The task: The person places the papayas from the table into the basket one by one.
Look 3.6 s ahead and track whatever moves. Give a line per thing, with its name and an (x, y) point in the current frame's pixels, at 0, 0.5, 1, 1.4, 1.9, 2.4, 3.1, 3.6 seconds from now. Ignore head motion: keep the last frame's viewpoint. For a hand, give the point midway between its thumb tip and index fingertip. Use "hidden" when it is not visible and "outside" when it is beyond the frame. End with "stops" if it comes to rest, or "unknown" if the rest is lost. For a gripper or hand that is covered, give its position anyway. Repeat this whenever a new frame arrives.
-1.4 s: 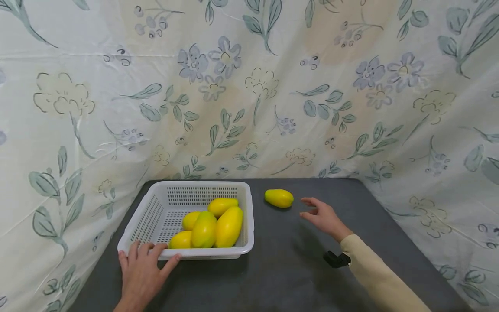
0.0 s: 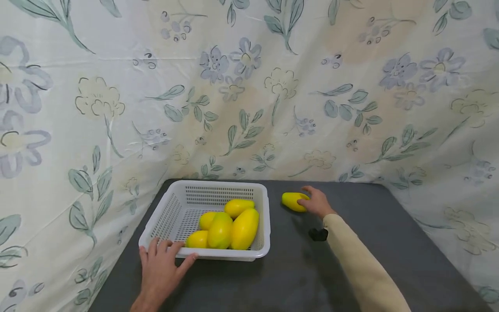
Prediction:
yellow papaya: (296, 202) (293, 200) (294, 200) (295, 199) (294, 187) (276, 185) (239, 207) (240, 205)
right hand: (301, 195) (298, 201) (300, 201) (301, 199) (301, 187) (283, 186) (245, 206) (247, 204)

